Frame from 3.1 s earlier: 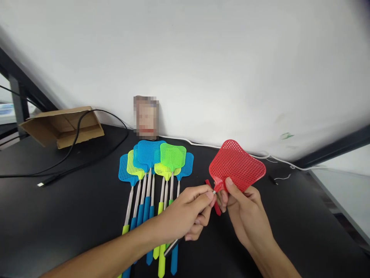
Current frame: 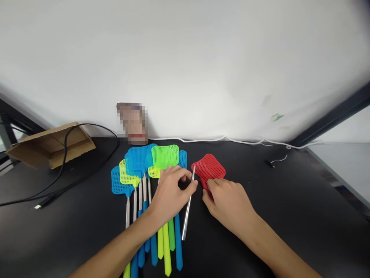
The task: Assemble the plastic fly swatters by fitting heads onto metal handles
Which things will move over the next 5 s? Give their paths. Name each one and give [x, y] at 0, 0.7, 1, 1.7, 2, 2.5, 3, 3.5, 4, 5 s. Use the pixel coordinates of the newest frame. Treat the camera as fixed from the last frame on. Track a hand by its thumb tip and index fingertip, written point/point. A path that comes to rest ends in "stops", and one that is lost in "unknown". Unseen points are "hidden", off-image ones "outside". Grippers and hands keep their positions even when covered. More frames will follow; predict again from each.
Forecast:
telescopic metal rod: [188, 204] [189, 209] [180, 176] [169, 164] [170, 165] [176, 166] [184, 174] [188, 179] [197, 197] [202, 192]
red handle grip: [206, 186] [205, 186] [209, 175] [210, 186] [210, 187] [209, 189] [201, 196] [173, 225] [157, 243] [157, 240]
left hand: [195, 181]/[192, 184] [194, 184]/[188, 197] [173, 158]/[176, 171] [162, 155]/[160, 166] [164, 155]/[161, 166] [175, 159]/[176, 166] [187, 170]/[190, 177] [190, 175]/[192, 197] [203, 189]/[207, 207] [204, 187]/[203, 206]
right hand: [207, 189]/[212, 196] [207, 189]/[214, 196] [211, 178]/[214, 185] [210, 186]/[209, 184] [210, 186]/[209, 183] [208, 188]/[206, 185] [202, 193]/[199, 192] [193, 200]/[196, 213] [209, 180]/[206, 185] [209, 178]/[208, 188]

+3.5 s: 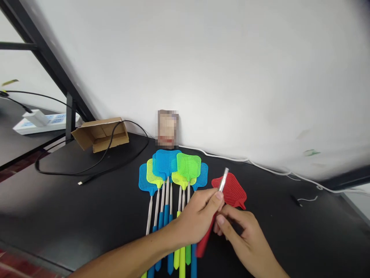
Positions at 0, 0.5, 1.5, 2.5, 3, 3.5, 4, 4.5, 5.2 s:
red fly swatter head: [231, 190] [231, 190] [231, 190] [231, 190] [231, 190] [231, 190] [232, 188] [256, 173] [256, 175]
telescopic metal rod: [219, 195] [225, 215] [229, 211] [236, 209] [227, 214] [224, 211] [214, 204] [216, 210] [221, 211]
red handle grip: [206, 236] [191, 249] [189, 246] [189, 248] [189, 247] [187, 244] [194, 235] [196, 237] [195, 239]
left hand: [223, 191]/[221, 213] [234, 208]/[236, 228] [234, 207]/[229, 226] [235, 210]/[230, 230] [235, 208]/[231, 229] [231, 202]/[230, 224] [220, 193]/[227, 207] [223, 197]/[229, 211] [226, 203]/[234, 220]
right hand: [221, 217]/[220, 231] [240, 201]/[234, 205] [238, 198]/[235, 209] [254, 190]/[253, 200] [237, 203]/[229, 198] [245, 202]/[229, 198] [229, 195]/[242, 184] [259, 184]/[257, 190] [255, 188]/[253, 194]

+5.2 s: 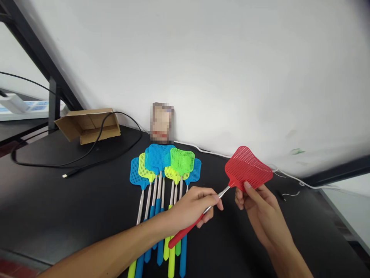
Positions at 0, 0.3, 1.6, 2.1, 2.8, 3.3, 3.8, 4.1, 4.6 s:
red fly swatter head: [247, 170] [247, 170] [240, 169] [242, 169] [240, 171] [241, 174] [250, 174] [274, 189] [257, 183]
telescopic metal rod: [212, 205] [212, 206] [207, 207] [204, 205] [207, 209] [208, 214] [212, 218] [219, 227] [218, 223]
red handle grip: [185, 231] [185, 231] [182, 231] [181, 235] [182, 240] [186, 242] [188, 251] stops
left hand: [218, 196]/[224, 212] [219, 197]/[224, 213] [221, 192]/[224, 198] [217, 190]/[220, 193] [220, 194]/[227, 204] [221, 193]/[228, 206] [224, 199]/[228, 216] [232, 212]/[230, 233] [231, 208]/[229, 231]
right hand: [246, 183]/[243, 188] [245, 182]/[244, 191] [241, 182]/[237, 191] [244, 181]/[239, 190] [240, 184]/[237, 194] [239, 186]/[238, 197] [247, 196]/[224, 185] [254, 208]/[240, 208] [237, 200]/[242, 213]

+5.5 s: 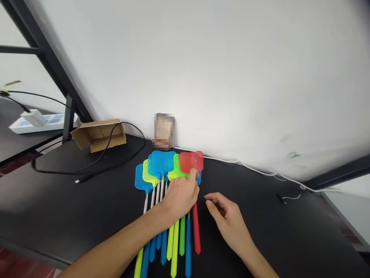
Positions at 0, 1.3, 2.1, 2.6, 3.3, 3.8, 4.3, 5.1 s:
red fly swatter head: [191, 162] [202, 174] stops
telescopic metal rod: [194, 196] [199, 210] stops
red handle grip: [197, 229] [199, 245] stops
blue fly swatter head: [158, 164] [157, 165] [149, 168] [174, 159] [216, 145] [252, 172] [239, 178] [237, 184]
telescopic metal rod: [157, 196] [151, 199] [137, 203] [159, 195] [192, 184] [223, 195] [210, 205] [201, 215]
blue handle grip: [153, 249] [146, 224] [129, 232] [152, 223] [186, 208] [209, 209] [185, 234] [174, 239]
yellow fly swatter with blue grip: [153, 198] [148, 200] [137, 210] [135, 213] stops
blue fly swatter with yellow grip: [145, 206] [141, 199] [136, 169] [130, 213] stops
left hand: [194, 182]/[197, 178] [147, 217]/[141, 223] [134, 220]/[123, 242] unknown
right hand: [208, 200]/[204, 200] [201, 214]/[195, 203] [201, 214]/[195, 203] [201, 214]/[195, 204] [209, 205]/[203, 196] [241, 179]/[232, 181] [224, 189]/[217, 189] [225, 193]/[222, 207]

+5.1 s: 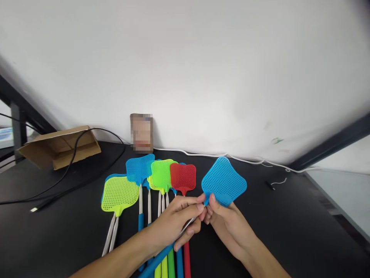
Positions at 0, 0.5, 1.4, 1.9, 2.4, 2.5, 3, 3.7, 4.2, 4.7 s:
blue fly swatter head: [224, 182] [287, 168] [212, 180] stops
telescopic metal rod: [190, 222] [186, 225] [176, 192] [186, 191] [167, 173] [156, 168] [180, 207] [185, 221] [172, 186] [173, 181]
blue handle grip: [156, 262] [150, 270] [193, 226] [204, 227] [209, 218] [206, 217] [203, 219] [208, 225] [205, 209] [215, 204]
left hand: [204, 204]/[201, 224] [201, 205]/[199, 224] [170, 171]/[174, 178] [193, 190]/[196, 190] [165, 164]/[166, 168] [157, 159]/[159, 162] [191, 185]/[194, 187] [200, 196]/[202, 209] [172, 169]/[178, 174] [166, 167]/[167, 174]
right hand: [211, 195]/[210, 210] [258, 172]/[243, 178] [196, 212]/[194, 228] [197, 207]/[192, 220] [199, 214]/[197, 215] [200, 213]/[199, 215] [200, 202]/[201, 205] [209, 192]/[204, 201] [202, 204]/[204, 208] [207, 201]/[206, 197]

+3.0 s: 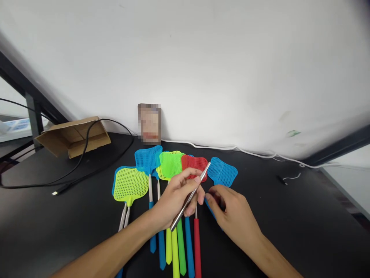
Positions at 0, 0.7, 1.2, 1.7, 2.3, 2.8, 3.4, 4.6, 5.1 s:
blue fly swatter head: [222, 171] [222, 171] [222, 171] [222, 171] [222, 171] [222, 171] [222, 171] [223, 175] [225, 179]
telescopic metal rod: [190, 197] [195, 210] [182, 176] [182, 171] [184, 172] [198, 178] [197, 180] [206, 187] [205, 188]
blue handle grip: [212, 209] [219, 216] [214, 200] [226, 195] [223, 198] [223, 199] [222, 201] [186, 228] [190, 223]
left hand: [201, 175]/[204, 178] [211, 187]/[212, 200] [182, 159]/[187, 165] [176, 157]/[176, 164] [178, 158]/[178, 165] [196, 170]/[198, 176] [199, 176]/[201, 180] [209, 183]/[212, 199] [209, 181]/[212, 196]
right hand: [209, 194]/[209, 197] [219, 183]/[214, 192] [211, 195]/[213, 199] [218, 192]/[216, 189] [217, 197]/[214, 193] [216, 195]/[212, 191] [214, 199]/[211, 198] [219, 180]/[233, 165] [224, 184]/[235, 175]

